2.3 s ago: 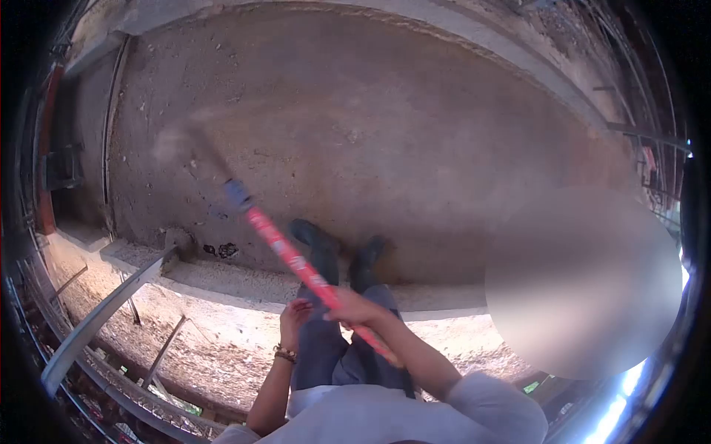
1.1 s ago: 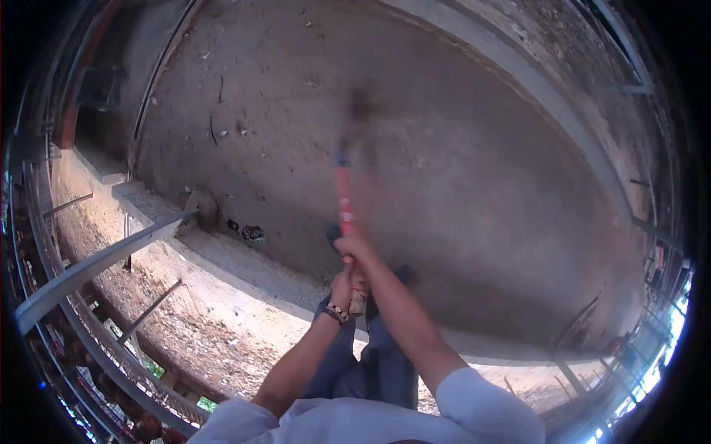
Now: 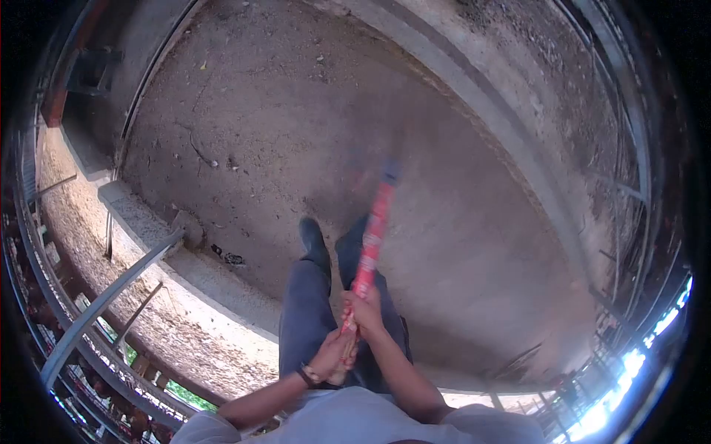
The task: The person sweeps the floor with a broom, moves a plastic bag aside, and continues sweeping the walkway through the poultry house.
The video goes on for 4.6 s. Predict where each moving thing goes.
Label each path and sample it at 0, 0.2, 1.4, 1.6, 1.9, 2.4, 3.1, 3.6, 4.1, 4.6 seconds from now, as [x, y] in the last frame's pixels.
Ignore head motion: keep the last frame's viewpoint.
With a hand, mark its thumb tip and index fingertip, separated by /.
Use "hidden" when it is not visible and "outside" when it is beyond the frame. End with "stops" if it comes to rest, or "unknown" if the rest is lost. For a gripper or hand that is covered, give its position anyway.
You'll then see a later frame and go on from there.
red-handled straw broom: [382, 202] [332, 161] [422, 88] [296, 6] [408, 74] outside outside outside outside outside
left hand: [349, 320]/[357, 334] [346, 247]/[358, 260] [411, 153]/[416, 171] [357, 69]/[382, 84] [296, 28]/[311, 35] [177, 30]/[184, 36] [136, 39]/[141, 41] [122, 75]/[130, 75] [107, 48]/[112, 48] [118, 71]/[124, 74]
right hand: [344, 291]/[348, 285] [332, 230]/[336, 228] [406, 136]/[405, 140] [322, 70]/[331, 69] [490, 153]/[478, 157] [419, 17]/[425, 26] outside outside outside outside/[412, 1]

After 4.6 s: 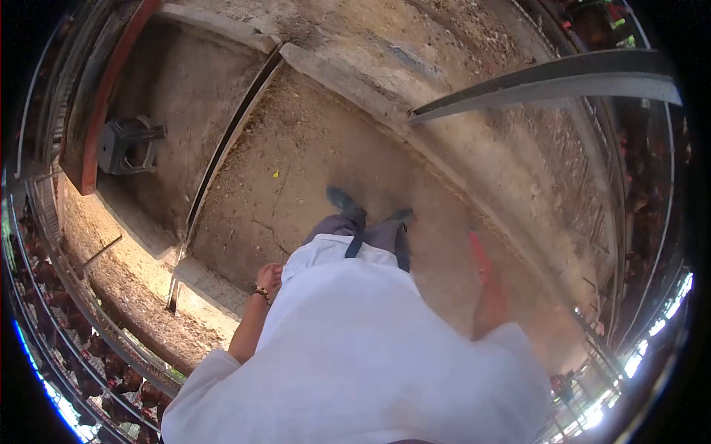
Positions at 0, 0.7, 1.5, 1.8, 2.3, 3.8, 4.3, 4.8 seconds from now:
red-handled straw broom: [477, 246] [479, 255] [383, 171] [300, 116] [380, 265] [448, 297] [381, 276] [380, 279]
left hand: [271, 263]/[277, 264] [276, 266]/[281, 265] [289, 272]/[293, 272] [308, 286]/[310, 282] [472, 260]/[471, 257] [523, 268]/[522, 265] [505, 310]/[504, 306] [514, 318]/[513, 312]
right hand: [470, 262]/[472, 261] [476, 261]/[482, 275] [413, 197]/[423, 206] [353, 143]/[361, 143] [428, 240]/[422, 235] [474, 270]/[466, 271] [416, 260]/[412, 260] [393, 276]/[390, 272]

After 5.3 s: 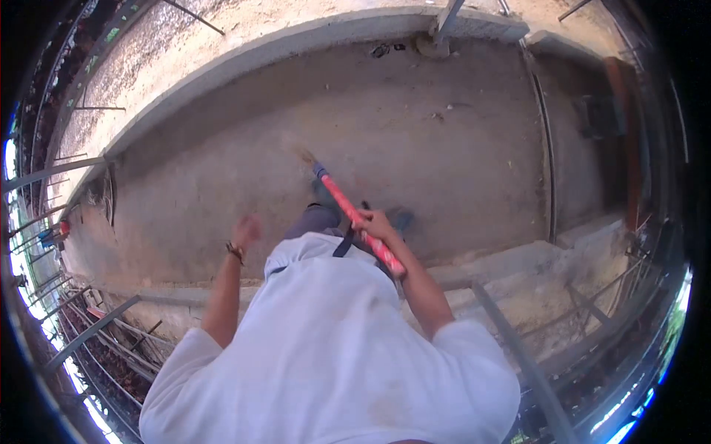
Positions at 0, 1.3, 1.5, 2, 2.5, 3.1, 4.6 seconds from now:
red-handled straw broom: [333, 190] [374, 86] [262, 99] [302, 67] [377, 62] [343, 37] [477, 80]
left hand: [252, 221]/[256, 222] [221, 193]/[224, 196] [204, 142]/[208, 143] [164, 145]/[167, 146] [167, 125]/[171, 126] [173, 69]/[176, 71] outside
right hand: [365, 226]/[362, 212] [378, 131]/[378, 133] [282, 126]/[284, 125] [287, 106]/[293, 105] [353, 89]/[361, 86] [323, 58]/[322, 60] [466, 82]/[467, 89]

